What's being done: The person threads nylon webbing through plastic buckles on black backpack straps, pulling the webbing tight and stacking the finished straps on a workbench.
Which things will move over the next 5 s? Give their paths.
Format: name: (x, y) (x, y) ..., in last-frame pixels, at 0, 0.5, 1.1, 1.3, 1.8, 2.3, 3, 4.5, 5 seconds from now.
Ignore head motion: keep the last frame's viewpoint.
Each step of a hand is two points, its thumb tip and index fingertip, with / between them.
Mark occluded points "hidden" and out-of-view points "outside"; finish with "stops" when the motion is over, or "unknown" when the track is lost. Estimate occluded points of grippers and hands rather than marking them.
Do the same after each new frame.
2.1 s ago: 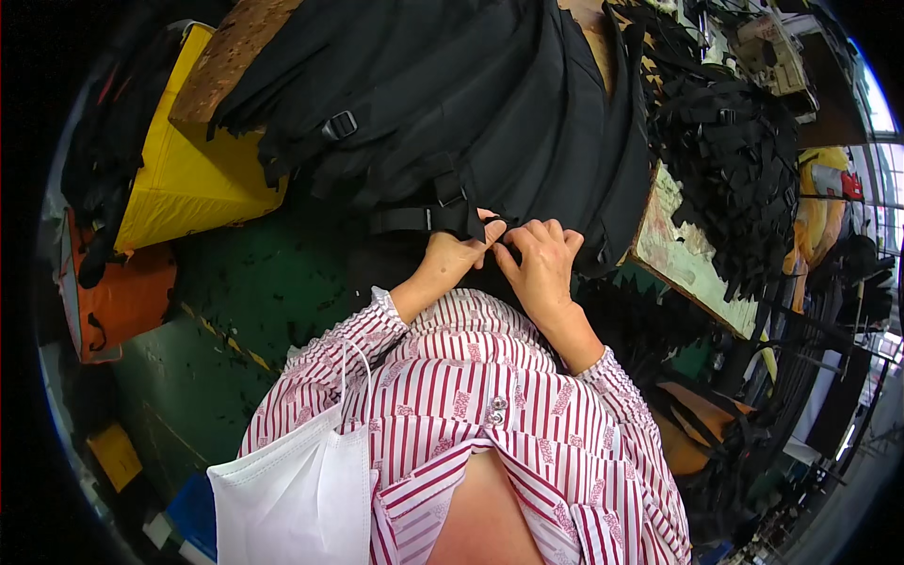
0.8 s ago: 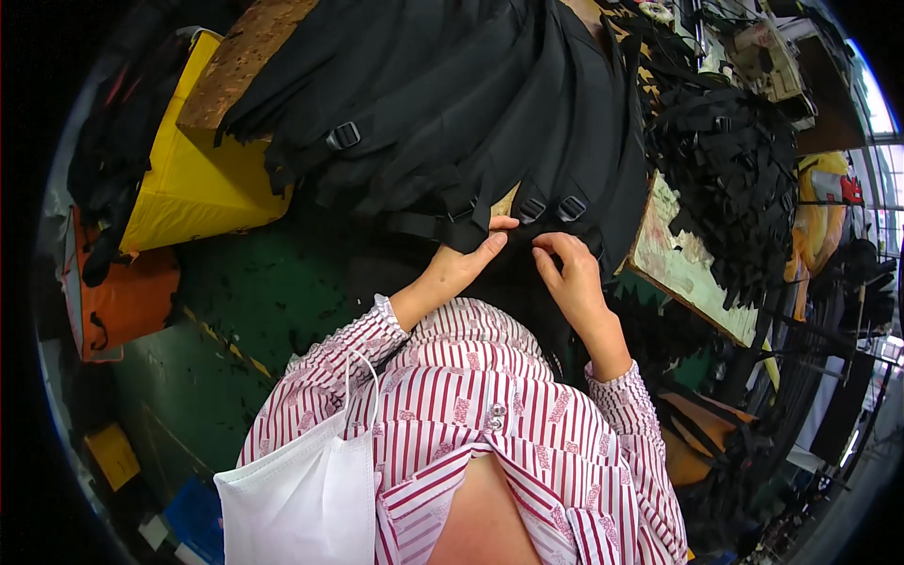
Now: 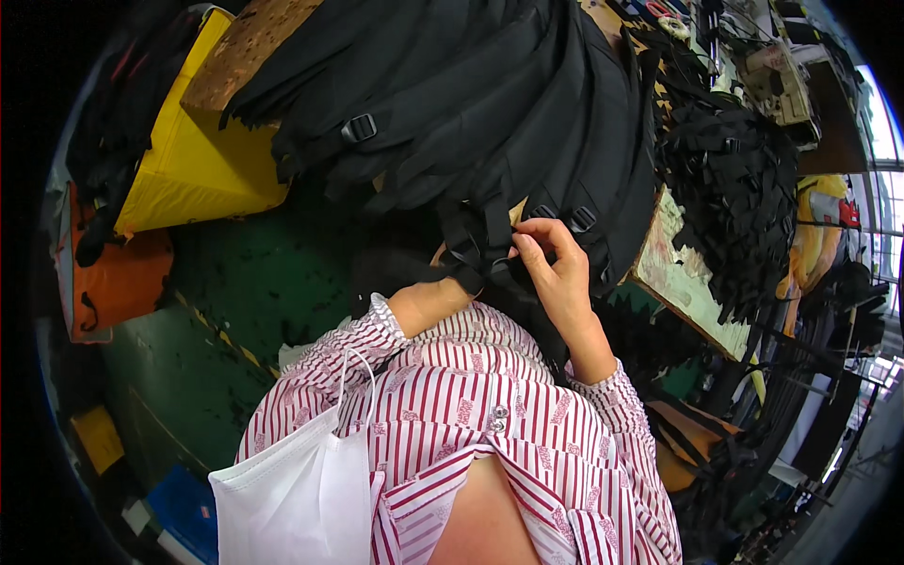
black padded backpack strap: (527, 136) (527, 136) (527, 136) (527, 136) (527, 136) (527, 136) (519, 128) (521, 107) (522, 106)
black webbing with buckle: (487, 247) (505, 239) (489, 254) (493, 259) (525, 229) (468, 245) (460, 231) (469, 211) (469, 211)
black webbing with buckle: (463, 247) (484, 230) (480, 227) (479, 227) (387, 209) (436, 220) (426, 213) (431, 201) (431, 196)
black webbing with buckle: (436, 230) (434, 234) (425, 237) (425, 237) (348, 228) (386, 229) (377, 225) stops
left hand: (492, 258)/(505, 249) (512, 263)/(523, 258) (502, 253)/(508, 246) (501, 260)/(511, 254) (414, 214)/(429, 208) (459, 247)/(468, 240) (443, 231)/(452, 225) (448, 211)/(463, 205) (447, 208)/(462, 204)
right hand: (517, 236)/(521, 224) (538, 244)/(549, 236) (497, 270)/(500, 240) (497, 269)/(499, 246) (525, 232)/(534, 228) (497, 233)/(505, 231) (486, 218)/(475, 200) (477, 189)/(480, 193) (477, 189)/(479, 192)

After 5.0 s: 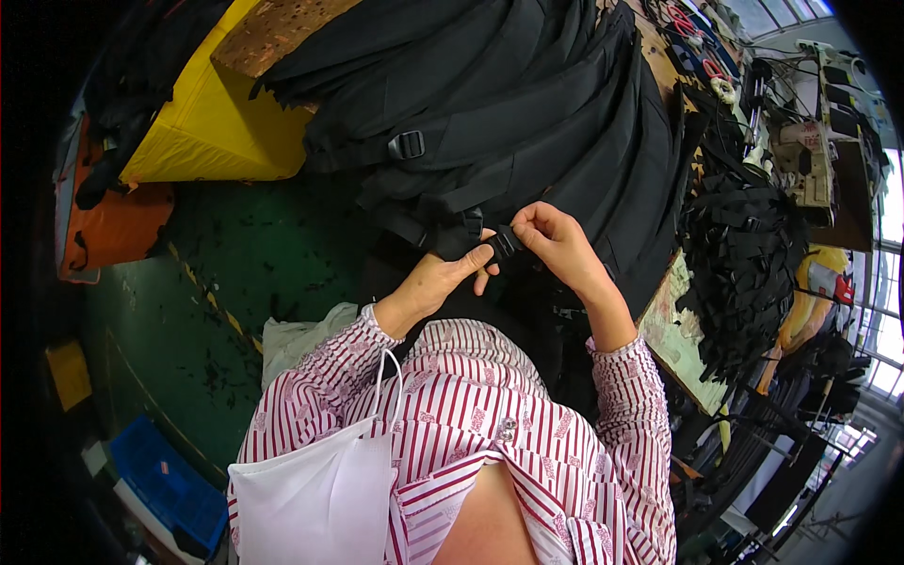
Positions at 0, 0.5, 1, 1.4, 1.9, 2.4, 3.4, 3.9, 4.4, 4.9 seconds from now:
black webbing with buckle: (504, 243) (505, 242) (505, 237) (506, 235) (509, 235) (509, 237) (513, 246) (507, 250) (492, 265) (517, 235)
black webbing with buckle: (420, 234) (422, 234) (422, 234) (423, 233) (425, 231) (426, 235) (431, 240) (431, 240) (432, 243) (442, 237)
left hand: (486, 239)/(498, 234) (492, 241)/(503, 229) (491, 237)/(502, 224) (491, 234)/(503, 225) (493, 234)/(504, 223) (494, 235)/(505, 226) (501, 242)/(508, 236) (499, 244)/(504, 236) (491, 263)/(489, 262) (510, 239)/(505, 231)

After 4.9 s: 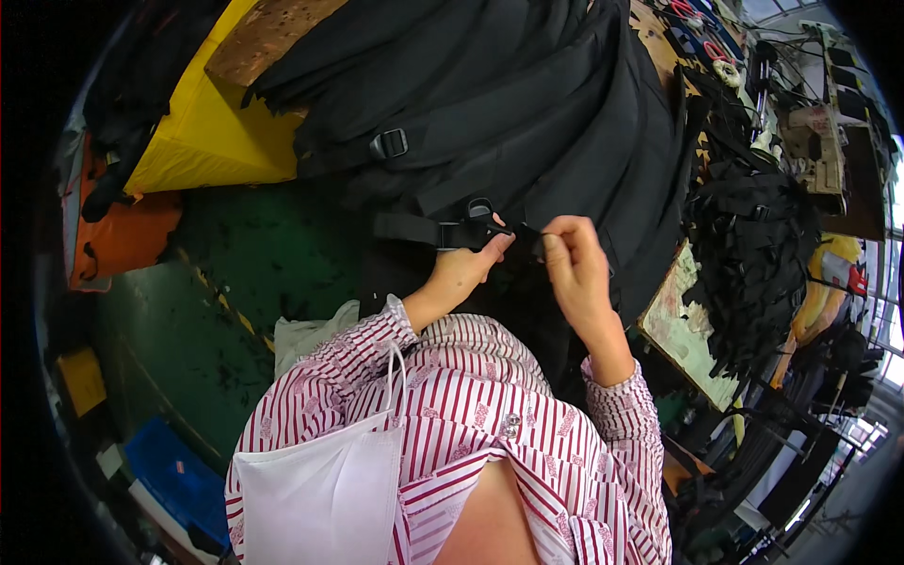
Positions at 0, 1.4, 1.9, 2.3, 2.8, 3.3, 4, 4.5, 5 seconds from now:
black padded backpack strap: (568, 162) (579, 178) (576, 178) (585, 178) (588, 167) (585, 178) stops
black webbing with buckle: (514, 230) (515, 241) (519, 251) (535, 265) (530, 254) stops
black webbing with buckle: (479, 212) (479, 219) (495, 249) (514, 274) (490, 236) (477, 231) (496, 270) (453, 243) (470, 238)
black webbing with buckle: (441, 234) (444, 245) (449, 268) (455, 257) (447, 255) (445, 251) (467, 241) (415, 238) (432, 234)
left hand: (509, 235)/(503, 226) (511, 249)/(505, 230) (512, 256)/(512, 241) (513, 264)/(510, 244) (504, 255)/(509, 238) (501, 260)/(505, 239) (490, 262)/(497, 252) (445, 252)/(454, 239) (459, 244)/(461, 250)
right hand: (545, 232)/(548, 228) (532, 242)/(538, 235) (530, 233)/(532, 223) (526, 231)/(531, 224) (557, 196)/(567, 197) (492, 254)/(494, 226) (495, 274)/(503, 257) (494, 232)/(485, 219) (505, 228)/(507, 218)

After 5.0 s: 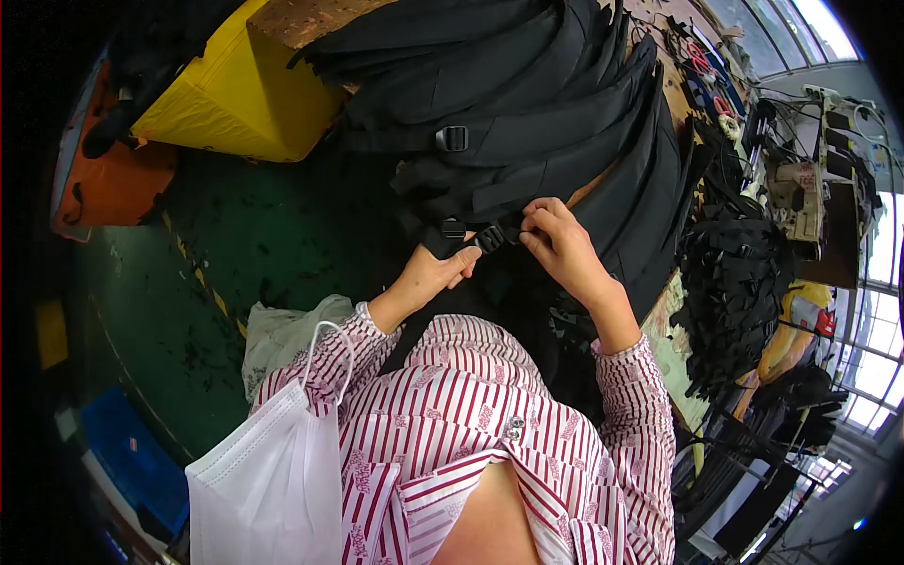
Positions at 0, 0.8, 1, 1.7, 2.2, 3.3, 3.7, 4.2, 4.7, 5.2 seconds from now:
black webbing with buckle: (489, 239) (510, 230) (510, 232) (497, 236) (481, 232) (494, 238) (497, 237) (500, 234) stops
left hand: (479, 242)/(477, 249) (499, 233)/(511, 232) (504, 239)/(515, 236) (494, 235)/(505, 234) (475, 238)/(480, 239) (480, 237)/(486, 230) (489, 233)/(496, 227) (490, 231)/(499, 229) stops
right hand: (526, 233)/(529, 224) (496, 265)/(492, 271) (493, 258)/(492, 273) (478, 306)/(493, 312) (530, 251)/(529, 240) (509, 219)/(512, 225) stops

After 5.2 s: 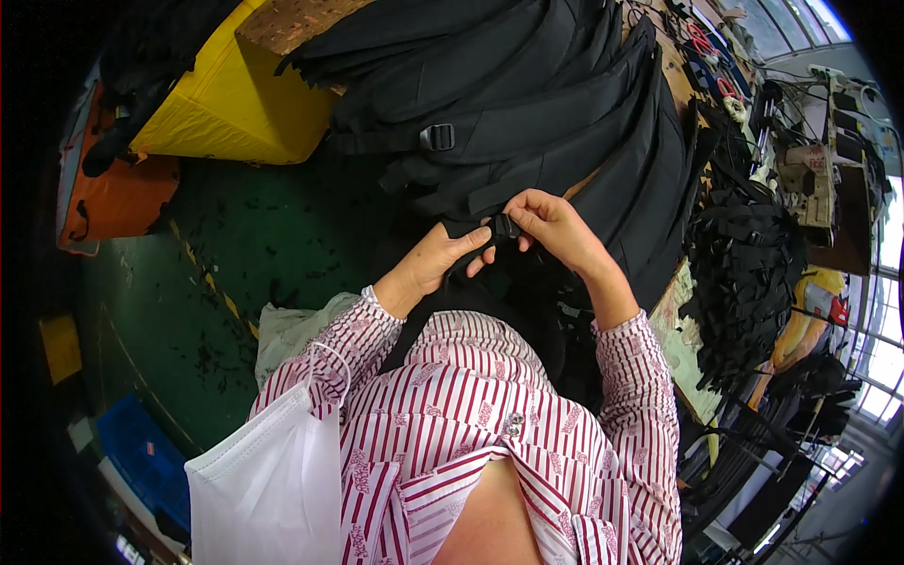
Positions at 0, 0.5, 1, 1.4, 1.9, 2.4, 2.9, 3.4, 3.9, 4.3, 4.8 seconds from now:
black webbing with buckle: (503, 226) (503, 226) (507, 218) (504, 219) (500, 221) (501, 222) (512, 218) (511, 219) (529, 233) (526, 236) (522, 230)
black webbing with buckle: (458, 225) (462, 222) (464, 221) (466, 225) (467, 227) (467, 227) (464, 217) (465, 218) (465, 224) (389, 218) (447, 234)
left hand: (492, 226)/(497, 229) (497, 218)/(498, 223) (499, 216)/(498, 225) (501, 222)/(497, 233) (501, 226)/(499, 225) (501, 224)/(503, 225) (502, 213)/(507, 221) (501, 212)/(506, 217) (498, 224)/(508, 223) (397, 204)/(407, 197) (462, 244)/(472, 233)
right hand: (509, 207)/(507, 217) (524, 220)/(520, 213) (526, 221)/(524, 211) (523, 218)/(524, 209) (515, 222)/(510, 209) (515, 227)/(509, 208) (517, 238)/(524, 229) (517, 229)/(526, 227) (569, 248)/(573, 246) (566, 252)/(572, 249) (493, 254)/(505, 240)

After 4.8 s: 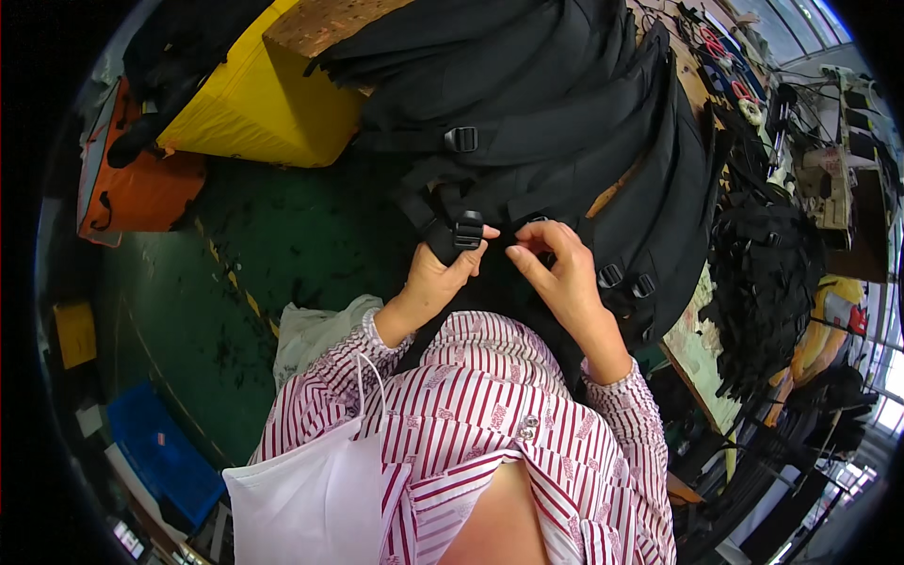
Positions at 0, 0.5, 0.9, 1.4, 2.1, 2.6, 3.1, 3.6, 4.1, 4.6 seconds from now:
black padded backpack strap: (585, 172) (585, 172) (585, 172) (585, 172) (608, 167) stops
black padded backpack strap: (557, 158) (557, 158) (557, 158) (557, 158) (564, 170) (576, 167) stops
black webbing with buckle: (468, 230) (505, 242) (560, 239) (506, 268) (527, 256) (521, 247) (522, 231) (532, 226) stops
left hand: (482, 240)/(492, 230) (501, 266)/(510, 246) (468, 225)/(485, 216) (505, 270)/(513, 260) (521, 256)/(522, 249) (516, 247)/(517, 252) (507, 223)/(517, 229) (517, 220)/(527, 226) stops
right hand: (512, 250)/(525, 237) (505, 253)/(519, 222) (557, 253)/(566, 223) (527, 272)/(527, 238) (593, 208)/(586, 194) (556, 247)/(547, 231) (557, 204)/(556, 206) (552, 205)/(549, 213) (545, 215)/(543, 224) (545, 210)/(540, 210)

